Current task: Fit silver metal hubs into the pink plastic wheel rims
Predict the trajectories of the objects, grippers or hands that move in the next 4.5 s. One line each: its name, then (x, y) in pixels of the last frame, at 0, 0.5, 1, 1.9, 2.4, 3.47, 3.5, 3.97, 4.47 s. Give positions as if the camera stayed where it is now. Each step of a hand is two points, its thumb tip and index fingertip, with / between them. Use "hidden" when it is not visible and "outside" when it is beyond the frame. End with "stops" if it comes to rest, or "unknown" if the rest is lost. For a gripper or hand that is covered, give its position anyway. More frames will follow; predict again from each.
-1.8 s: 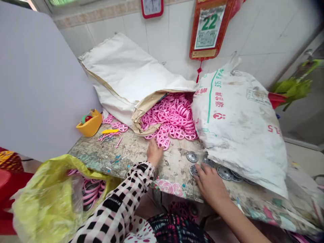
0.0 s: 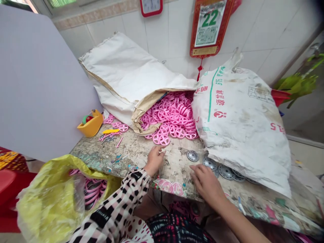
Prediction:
pink plastic wheel rim: (164, 141) (165, 140) (175, 161) (181, 204) hidden hidden hidden hidden hidden
silver metal hub: (192, 156) (187, 163) (180, 160) (182, 206) hidden hidden hidden hidden hidden
heap of pink wheel rims: (173, 115) (173, 115) (173, 115) (173, 115) (173, 115) (171, 113) (171, 113) (169, 121) (168, 121)
left hand: (164, 152)/(164, 148) (164, 142)/(162, 143) (175, 161)/(172, 159) (176, 184)/(175, 181) (159, 164)/(161, 159) (159, 166)/(161, 163) stops
right hand: (192, 174)/(189, 168) (189, 166)/(188, 158) (184, 158)/(186, 158) (184, 202)/(178, 198) (180, 174)/(177, 171) (143, 123)/(142, 119) (143, 122)/(142, 118) (160, 114)/(165, 113) (168, 109)/(174, 106)

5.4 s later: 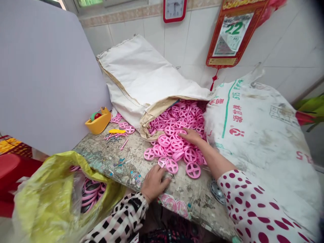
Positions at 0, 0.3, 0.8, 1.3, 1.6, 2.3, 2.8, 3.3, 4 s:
pink plastic wheel rim: (171, 166) (171, 166) (170, 165) (175, 175) (192, 195) (195, 233) hidden hidden hidden
silver metal hub: (218, 190) (218, 190) (217, 186) (214, 194) (194, 200) (197, 238) hidden hidden hidden
pink plastic wheel rim: hidden hidden hidden (167, 164) (167, 164) (167, 164) (167, 162) (170, 178) (195, 203)
silver metal hub: hidden hidden hidden hidden (227, 202) (227, 202) (221, 197) (218, 213) (197, 210)
left hand: (169, 179)/(168, 172) (168, 177)/(168, 172) (170, 168)/(168, 173) (174, 178)/(172, 174) (196, 197)/(193, 191) (181, 193)/(183, 189) (166, 164)/(160, 155) (163, 174)/(166, 164) (195, 201)/(191, 195)
right hand: (179, 134)/(183, 128) (183, 139)/(187, 128) (217, 194)/(216, 182) (212, 187)/(210, 184) (199, 194)/(197, 189) (201, 235)/(195, 224) (220, 196)/(221, 186) (217, 205)/(222, 207) (199, 200)/(201, 192)

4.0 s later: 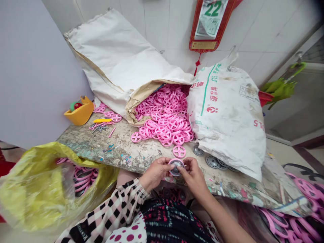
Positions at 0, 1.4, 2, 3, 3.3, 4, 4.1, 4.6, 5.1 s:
pink plastic wheel rim: (179, 152) (176, 160) (173, 163) (178, 167) (178, 187) hidden hidden hidden hidden
silver metal hub: (198, 150) (193, 158) (186, 164) (179, 169) (180, 189) hidden hidden hidden hidden
pink plastic wheel rim: hidden hidden hidden hidden hidden hidden hidden (173, 140) (183, 156)
left hand: (176, 166)/(174, 163) (177, 163)/(175, 154) (178, 169)/(177, 158) (181, 162)/(181, 165) (176, 166)/(176, 163) (174, 151)/(177, 144) (173, 148)/(176, 144) (177, 148)/(177, 148) (178, 155)/(175, 156)
right hand: (180, 166)/(182, 161) (191, 159)/(191, 151) (187, 161)/(191, 164) (181, 166)/(182, 164) (183, 183)/(180, 176) (193, 164)/(194, 155) (192, 165)/(193, 155) (201, 163)/(198, 154) (210, 159)/(207, 150)

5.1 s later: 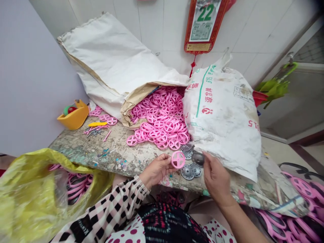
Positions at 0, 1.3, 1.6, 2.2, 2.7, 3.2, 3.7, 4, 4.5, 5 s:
pink plastic wheel rim: (178, 159) (177, 196) hidden hidden hidden hidden hidden hidden hidden hidden
silver metal hub: (198, 159) (178, 199) hidden hidden hidden hidden hidden hidden hidden hidden
pink plastic wheel rim: hidden hidden hidden (173, 153) (174, 172) (173, 178) hidden hidden hidden hidden
silver metal hub: (188, 172) (188, 172) (186, 171) (186, 172) (174, 173) (173, 180) hidden hidden hidden hidden
pink plastic wheel rim: hidden hidden hidden hidden hidden hidden hidden (159, 142) (172, 164) (176, 173)
silver metal hub: (196, 170) (196, 170) (196, 170) (196, 170) (196, 170) (196, 170) (196, 170) (192, 169) (187, 168) (175, 174)
left hand: (174, 158)/(171, 160) (171, 176)/(172, 171) (170, 158)/(174, 153) (171, 158)/(171, 158) (175, 168)/(173, 165) (174, 174)/(170, 173) (158, 151)/(162, 147) (160, 145)/(161, 143) (169, 159)/(166, 161) (176, 168)/(172, 167)
right hand: (205, 162)/(202, 152) (181, 195)/(176, 190) (189, 179)/(186, 170) (187, 171)/(185, 164) (177, 169)/(178, 164) (174, 172)/(174, 174) (187, 185)/(185, 179) (192, 175)/(192, 168) (192, 163)/(188, 162) (179, 171)/(184, 157)

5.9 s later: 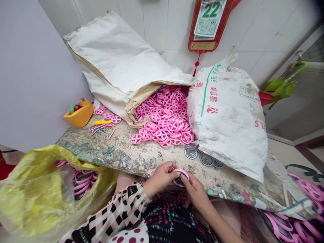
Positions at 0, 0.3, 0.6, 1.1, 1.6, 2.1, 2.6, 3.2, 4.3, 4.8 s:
pink plastic wheel rim: hidden hidden hidden hidden (154, 135) (177, 162) (177, 171) hidden hidden hidden
silver metal hub: (191, 153) (191, 153) (189, 153) (183, 160) (178, 167) (177, 163) (177, 173) hidden hidden hidden
pink plastic wheel rim: hidden hidden hidden hidden hidden hidden hidden (163, 142) (180, 168) (180, 186)
silver metal hub: hidden hidden hidden hidden hidden hidden hidden (188, 167) (179, 170) (180, 187)
left hand: (181, 174)/(178, 170) (173, 172)/(173, 168) (172, 170)/(172, 168) (159, 137)/(156, 129) (159, 138)/(160, 139) (177, 160)/(174, 157) (180, 170)/(175, 167) (163, 149)/(165, 146) (179, 165)/(176, 164) (172, 169)/(172, 163)
right hand: (182, 175)/(177, 173) (186, 177)/(186, 171) (185, 153)/(189, 144) (185, 165)/(183, 159) (181, 166)/(180, 162) (181, 162)/(185, 156) (179, 172)/(178, 167) (186, 172)/(187, 163) (180, 167)/(177, 159) (180, 181)/(178, 179)

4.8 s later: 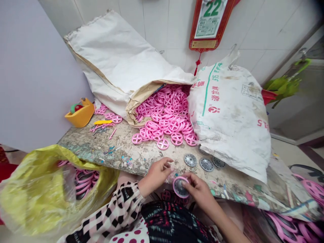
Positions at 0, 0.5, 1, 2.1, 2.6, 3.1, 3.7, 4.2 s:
pink plastic wheel rim: (163, 144) (165, 147) (170, 162) (179, 184) (182, 196) hidden hidden hidden
silver metal hub: (190, 160) (190, 160) (192, 166) (180, 185) (182, 198) hidden hidden hidden
pink plastic wheel rim: hidden hidden hidden hidden hidden (156, 136) (168, 156) (168, 161)
silver metal hub: (206, 164) (206, 164) (206, 164) (206, 164) (206, 164) (205, 164) (208, 158) (169, 158)
left hand: (173, 169)/(174, 163) (163, 152)/(164, 153) (170, 166)/(168, 156) (181, 194)/(179, 180) (180, 205)/(182, 193) (157, 143)/(158, 136) (165, 162)/(165, 163) (170, 170)/(168, 155)
right hand: (182, 181)/(180, 179) (192, 165)/(191, 158) (192, 164)/(193, 162) (182, 181)/(183, 180) (182, 195)/(181, 193) (206, 170)/(205, 163) (211, 164)/(209, 158) (173, 156)/(171, 152)

